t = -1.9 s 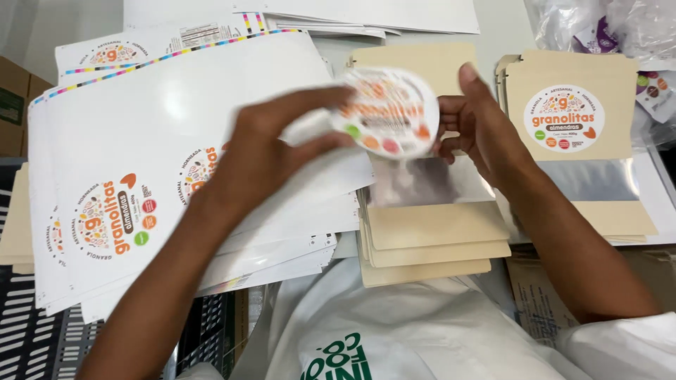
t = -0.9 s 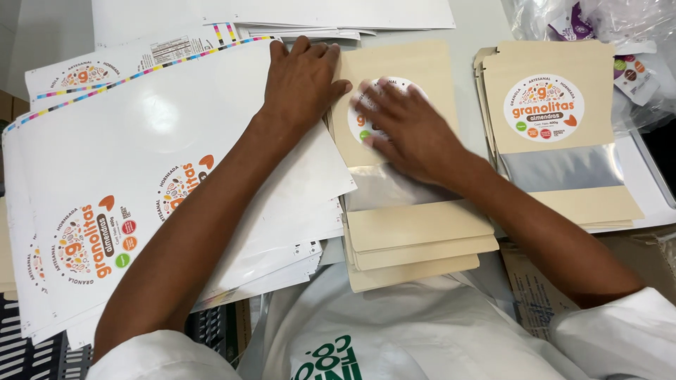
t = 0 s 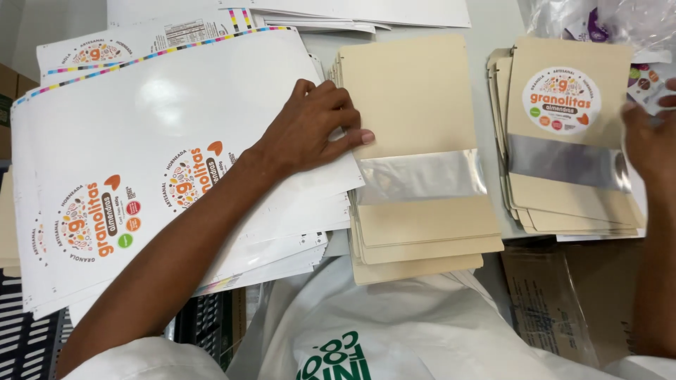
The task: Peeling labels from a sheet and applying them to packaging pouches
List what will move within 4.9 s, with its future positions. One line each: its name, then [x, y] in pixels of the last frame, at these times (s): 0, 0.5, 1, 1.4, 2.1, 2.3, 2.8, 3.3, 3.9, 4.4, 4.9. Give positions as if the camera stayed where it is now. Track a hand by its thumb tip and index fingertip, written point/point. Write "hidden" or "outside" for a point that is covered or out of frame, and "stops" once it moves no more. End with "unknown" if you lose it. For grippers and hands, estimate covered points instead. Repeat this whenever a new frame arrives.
round granolitas label: [201, 182] [201, 182] [264, 136] [296, 131] [216, 34] [386, 119] [409, 105] [407, 107] [405, 107] [561, 65] [565, 103]
round granolitas label: [99, 220] [99, 220] [177, 206] [204, 189] [191, 178] [191, 178] [191, 178] [191, 178] [191, 178] [173, 173] [276, 155]
beige window pouch: [414, 139] [414, 139] [414, 139] [414, 139] [414, 139] [414, 139] [414, 139] [414, 139] [417, 138] [568, 103] [572, 134]
white label backing sheet: [185, 164] [192, 165] [243, 116] [260, 111] [227, 95] [227, 95] [227, 95] [227, 95] [205, 93] [192, 91] [280, 81]
left hand: [371, 135]/[350, 137] [381, 158]/[358, 153] [418, 43]/[401, 30] [318, 126]/[321, 130] [200, 71]/[170, 29] [360, 151]/[363, 112] [376, 127]/[386, 103] [371, 135]/[387, 101] [363, 71]/[359, 39] [325, 92]/[290, 36] [392, 24]/[388, 11]

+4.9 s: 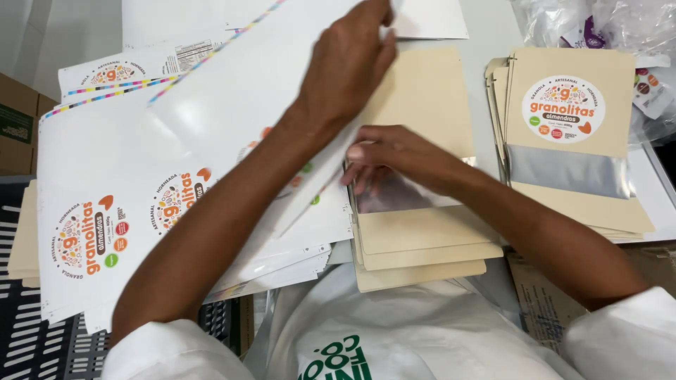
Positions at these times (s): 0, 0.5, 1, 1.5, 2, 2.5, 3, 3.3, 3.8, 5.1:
round granolitas label: [277, 164] [319, 97] [182, 7] [389, 118] [401, 113] [396, 116] [406, 108] [524, 65] [529, 100] [529, 100]
round granolitas label: [288, 177] [288, 177] [288, 177] [288, 177] [288, 177] [288, 177] [288, 177] [288, 177] [298, 166] [403, 114]
round granolitas label: [186, 205] [186, 205] [186, 205] [186, 205] [186, 205] [186, 205] [186, 205] [186, 205] [206, 201] [197, 208]
round granolitas label: [90, 237] [90, 237] [90, 237] [90, 237] [90, 237] [90, 237] [90, 237] [90, 237] [109, 234] [104, 258]
beige window pouch: [416, 149] [416, 149] [416, 149] [416, 149] [416, 149] [416, 149] [416, 134] [535, 106] [538, 133] [538, 133]
white label backing sheet: [280, 95] [351, 53] [322, 22] [285, 31] stops
white label backing sheet: [192, 190] [192, 190] [192, 190] [192, 190] [192, 190] [192, 190] [192, 190] [192, 190] [199, 176] [194, 189]
left hand: [387, 38]/[382, 26] [341, 104]/[341, 98] outside/[105, 7] [360, 146]/[367, 112] [377, 140]/[385, 113] [362, 94]/[356, 65] [364, 67]/[359, 51] [348, 210]/[329, 129] [342, 198]/[342, 191] [367, 142]/[372, 109]
right hand: [355, 152]/[346, 155] [357, 101]/[349, 111] [355, 26]/[352, 45] [425, 91]/[445, 123] [427, 87]/[437, 108] [405, 108]/[409, 85] [457, 147]/[472, 116] [579, 97]/[594, 89] [402, 137]/[384, 171] [441, 94]/[450, 116]

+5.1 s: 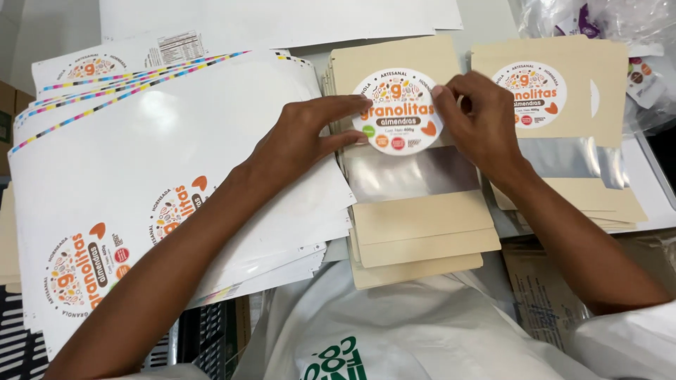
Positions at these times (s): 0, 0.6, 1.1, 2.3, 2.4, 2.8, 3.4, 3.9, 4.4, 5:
round granolitas label: [399, 112] [395, 106] [395, 107] [543, 105] stops
round granolitas label: [186, 213] [186, 213] hidden [272, 148] [282, 123] [267, 135] outside [405, 120] [397, 122] [393, 122]
round granolitas label: [88, 269] [88, 269] [88, 269] [195, 225] [189, 197] [182, 204] [154, 210] [163, 195] stops
beige window pouch: [408, 137] [408, 137] [408, 133] [556, 132] stops
white label backing sheet: [182, 195] [182, 195] [182, 195] [271, 123] [266, 100] [236, 120] [196, 124] [201, 109] stops
left hand: [362, 141]/[366, 106] [354, 95]/[347, 84] [350, 66]/[345, 41] [395, 87]/[377, 64] [361, 129]/[333, 104] [293, 154]/[285, 141] [44, 84]/[44, 74] [377, 149]/[386, 126] [364, 132]/[364, 118] [378, 90]/[366, 87]
right hand: [437, 89]/[446, 113] [418, 92]/[431, 81] [431, 158]/[427, 124] [348, 159]/[347, 177] [351, 141]/[346, 152] [301, 145]/[297, 143] [310, 106]/[314, 158] [440, 96]/[454, 124] [426, 107]/[441, 106] [436, 98]/[438, 69]

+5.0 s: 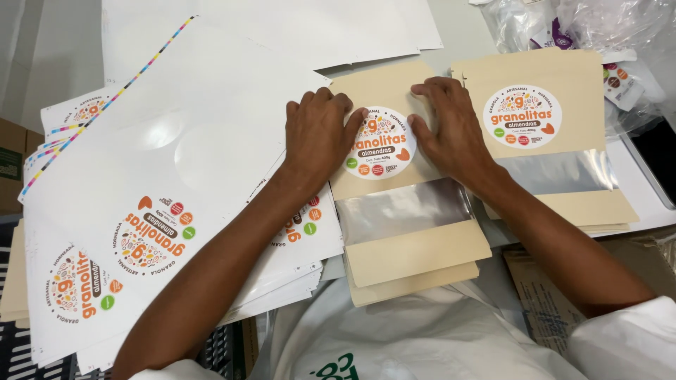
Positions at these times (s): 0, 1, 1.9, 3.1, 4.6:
round granolitas label: [378, 142] [371, 145] [369, 150] [369, 139] [509, 116]
round granolitas label: [154, 234] [154, 234] [154, 234] [154, 234] [230, 198]
beige window pouch: [397, 172] [397, 172] [397, 172] [389, 163] [524, 141]
white label backing sheet: [182, 158] [182, 158] [182, 158] [182, 158] [231, 136]
left hand: [359, 114]/[348, 112] [344, 120]/[346, 119] [359, 143]/[344, 106] [332, 118]/[345, 81] [372, 66]/[367, 44]
right hand: [415, 118]/[415, 92] [400, 127]/[405, 130] [384, 125]/[390, 128] [358, 224]/[368, 166] [311, 173]/[312, 200]

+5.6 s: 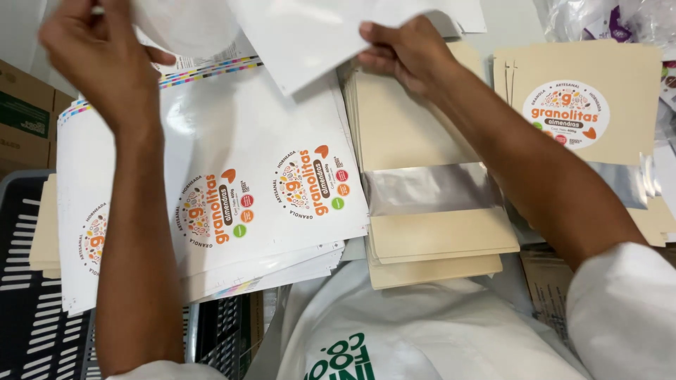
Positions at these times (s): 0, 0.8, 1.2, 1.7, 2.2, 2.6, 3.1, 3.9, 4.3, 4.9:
round granolitas label: [188, 19] [432, 107] [418, 121] [417, 122] [574, 62] [567, 106] stops
round granolitas label: [312, 182] [312, 182] [312, 182] [312, 182] [315, 175] [318, 169] [317, 172] [296, 83] [440, 111] [424, 124]
beige window pouch: [429, 150] [429, 150] [429, 150] [429, 150] [581, 112] [582, 138] stops
white label backing sheet: [327, 26] [305, 30] stops
white label backing sheet: [209, 185] [209, 185] [209, 185] [209, 185] [209, 185] [226, 181] [213, 183] stops
left hand: outside/[125, 38] [394, 115]/[376, 125] [380, 124]/[366, 126] [372, 89]/[369, 62] [373, 195]/[360, 128] [362, 200]/[359, 193] [338, 196]/[333, 188] [249, 126]/[228, 88] [400, 130]/[362, 95] [383, 125]/[370, 117]
right hand: [360, 25]/[364, 46] [448, 96]/[455, 106] [432, 113]/[460, 113] [417, 192]/[400, 153] [631, 97]/[648, 85] [450, 140]/[431, 163] [351, 188]/[345, 194] [420, 147]/[386, 162] [466, 105]/[473, 118] [442, 118]/[462, 117]

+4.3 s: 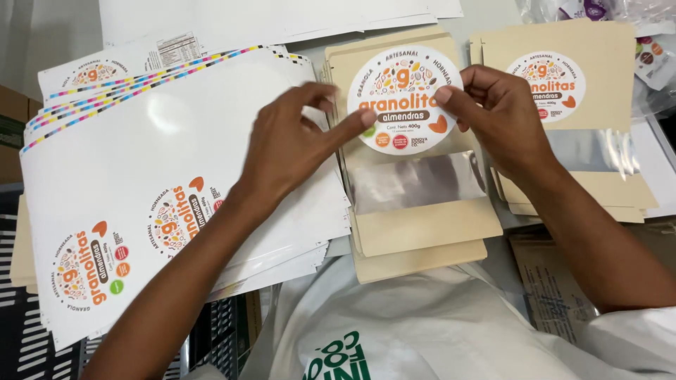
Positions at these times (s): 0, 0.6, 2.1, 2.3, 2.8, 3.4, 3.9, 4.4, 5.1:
round granolitas label: [406, 100] [398, 115] [398, 114] [412, 94] [537, 83] stops
round granolitas label: [188, 216] [188, 216] [188, 216] [188, 216] [188, 216] [306, 166] [289, 142] [158, 102] [387, 75]
beige window pouch: [412, 142] [412, 142] [409, 142] [421, 123] [552, 115] stops
white label backing sheet: [185, 192] [185, 192] [185, 192] [185, 192] [182, 202] [280, 166] [264, 131] [204, 122] [189, 99]
left hand: [369, 123]/[330, 88] [359, 117]/[345, 110] [349, 71]/[345, 52] [352, 55]/[339, 31] [319, 233]/[303, 228] [361, 183]/[334, 161] [318, 175]/[309, 159] [84, 114]/[94, 112] [349, 104]/[304, 66]
right hand: [437, 93]/[445, 105] [418, 107]/[438, 105] [449, 160]/[461, 106] [480, 118]/[497, 126] [560, 83]/[571, 66] [356, 160]/[352, 179] [332, 158]/[338, 175] [311, 102]/[322, 115] [416, 71]/[421, 85]

